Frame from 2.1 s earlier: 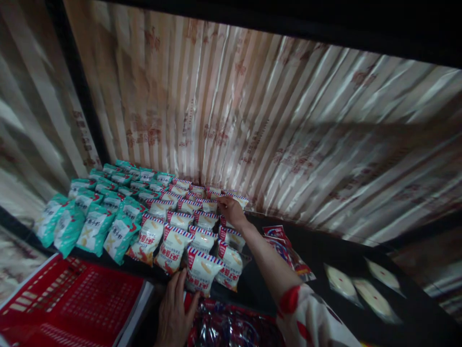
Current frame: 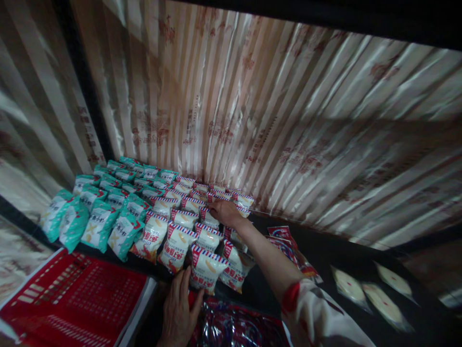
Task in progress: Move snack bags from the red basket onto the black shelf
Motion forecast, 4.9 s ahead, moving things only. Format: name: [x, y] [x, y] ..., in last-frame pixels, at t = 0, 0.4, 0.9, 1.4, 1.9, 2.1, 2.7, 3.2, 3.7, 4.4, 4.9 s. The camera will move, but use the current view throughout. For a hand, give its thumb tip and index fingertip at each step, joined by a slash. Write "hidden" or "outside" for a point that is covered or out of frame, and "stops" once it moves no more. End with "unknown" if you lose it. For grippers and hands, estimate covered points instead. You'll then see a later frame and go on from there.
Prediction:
left hand: [199, 289]/[190, 268] [199, 289]/[190, 268] [197, 287]/[189, 268] [197, 285]/[190, 265] [196, 284]/[188, 264] [196, 284]/[189, 264] [189, 306]/[193, 281] [195, 297]/[203, 280] [193, 295]/[204, 277] [194, 296]/[204, 279] [204, 284]/[205, 265]
right hand: [212, 210]/[210, 212] [213, 207]/[211, 208] [208, 229]/[204, 228] [207, 225]/[203, 224] [270, 272]/[268, 263] [233, 308]/[229, 294] [202, 300]/[211, 271] [205, 300]/[211, 273] [233, 288]/[247, 273] [231, 290]/[241, 272] [240, 279]/[262, 260]

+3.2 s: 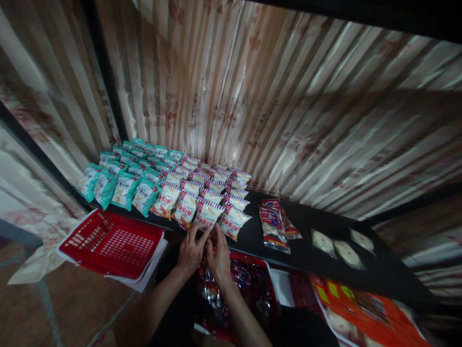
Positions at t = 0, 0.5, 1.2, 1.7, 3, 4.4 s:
left hand: [203, 240]/[209, 229] [201, 239]/[210, 228] [202, 239]/[210, 229] [209, 231]/[211, 217] [214, 226]/[215, 211] [214, 244]/[219, 228]
right hand: [211, 240]/[215, 224] [232, 235]/[243, 227] [230, 237]/[238, 228] [237, 227]/[255, 218] [230, 220]/[239, 213] [229, 230]/[242, 220]

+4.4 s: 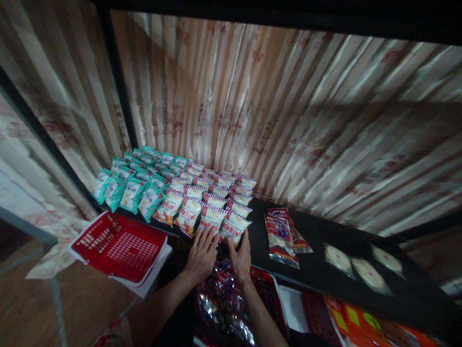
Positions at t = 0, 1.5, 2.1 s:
left hand: [216, 251]/[221, 236] [220, 264]/[228, 249] [231, 240]/[230, 224]
right hand: [231, 238]/[246, 228] [238, 241]/[244, 230] [250, 224]/[250, 215]

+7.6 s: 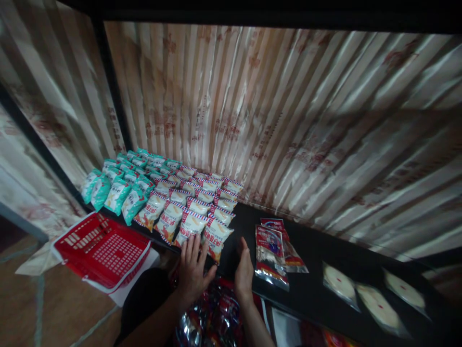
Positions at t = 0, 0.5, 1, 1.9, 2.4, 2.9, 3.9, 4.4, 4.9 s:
red and clear snack packet: [271, 255] [272, 253] [272, 253] [265, 272] [258, 242] [267, 236] [271, 230] [263, 220] [254, 214]
left hand: [212, 265]/[209, 243] [248, 310]/[256, 290] [271, 287]/[274, 269] [262, 311]/[263, 295] [256, 283]/[258, 263] [261, 268]/[263, 251] [265, 256]/[265, 243] [259, 244]/[260, 231] [251, 237]/[253, 224]
right hand: [247, 251]/[244, 239] [266, 274]/[270, 261] [278, 276]/[281, 265] [272, 286]/[269, 280] [268, 255]/[262, 257] [275, 244]/[270, 246] [278, 240]/[273, 241] unknown

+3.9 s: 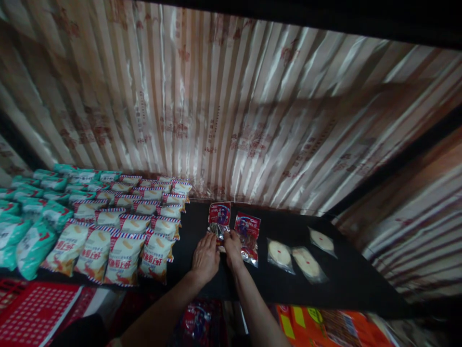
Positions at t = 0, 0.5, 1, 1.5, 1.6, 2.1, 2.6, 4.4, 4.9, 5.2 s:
red and clear snack packet: [219, 223] [211, 215] [204, 211] [203, 206] [204, 206] [202, 202] stops
red and clear snack packet: [247, 238] [247, 238] [247, 238] [247, 238] [247, 238] [247, 238] [247, 238] [232, 250] [219, 239] [206, 226]
left hand: [216, 251]/[216, 237] [209, 241]/[211, 226] [202, 235]/[204, 221] [201, 227]/[202, 216] [202, 225]/[202, 215] [202, 222]/[202, 213] [203, 223]/[203, 214] [224, 283]/[228, 273] [217, 267]/[220, 247] [208, 252]/[210, 234]

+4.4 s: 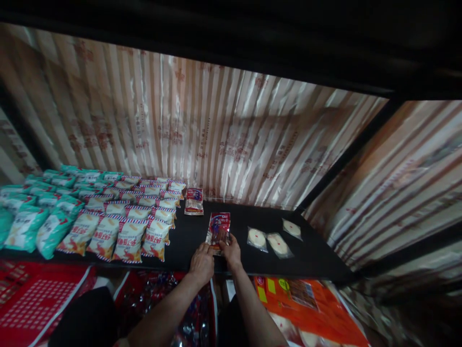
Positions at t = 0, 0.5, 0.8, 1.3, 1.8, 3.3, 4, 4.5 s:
red and clear snack packet: [218, 231] [207, 223] [197, 213] [193, 208] [192, 206] [190, 200] [188, 198] [184, 208]
left hand: [211, 257]/[215, 251] [206, 246]/[209, 231] [199, 235]/[201, 222] [194, 230]/[196, 217] [192, 230]/[196, 220] [193, 233]/[196, 221] [195, 239]/[197, 225] [194, 263]/[198, 246]
right hand: [221, 241]/[227, 233] [213, 230]/[215, 228] [204, 222]/[205, 220] [201, 220]/[204, 215] [202, 221]/[203, 218] [187, 209]/[189, 201] [196, 211]/[197, 205] [200, 232]/[199, 225]

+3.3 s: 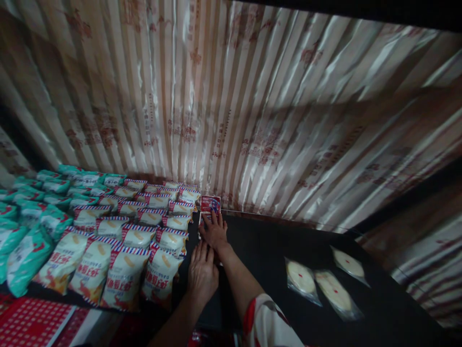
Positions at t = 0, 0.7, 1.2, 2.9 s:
red and clear snack packet: [209, 229] [210, 240] [209, 295] [209, 295]
left hand: [209, 265]/[213, 247] [213, 276]/[214, 253] [211, 320]/[216, 289] [202, 259]/[205, 258]
right hand: [200, 226]/[203, 214] [212, 231]/[213, 222] [219, 267]/[217, 253] [206, 283]/[198, 280]

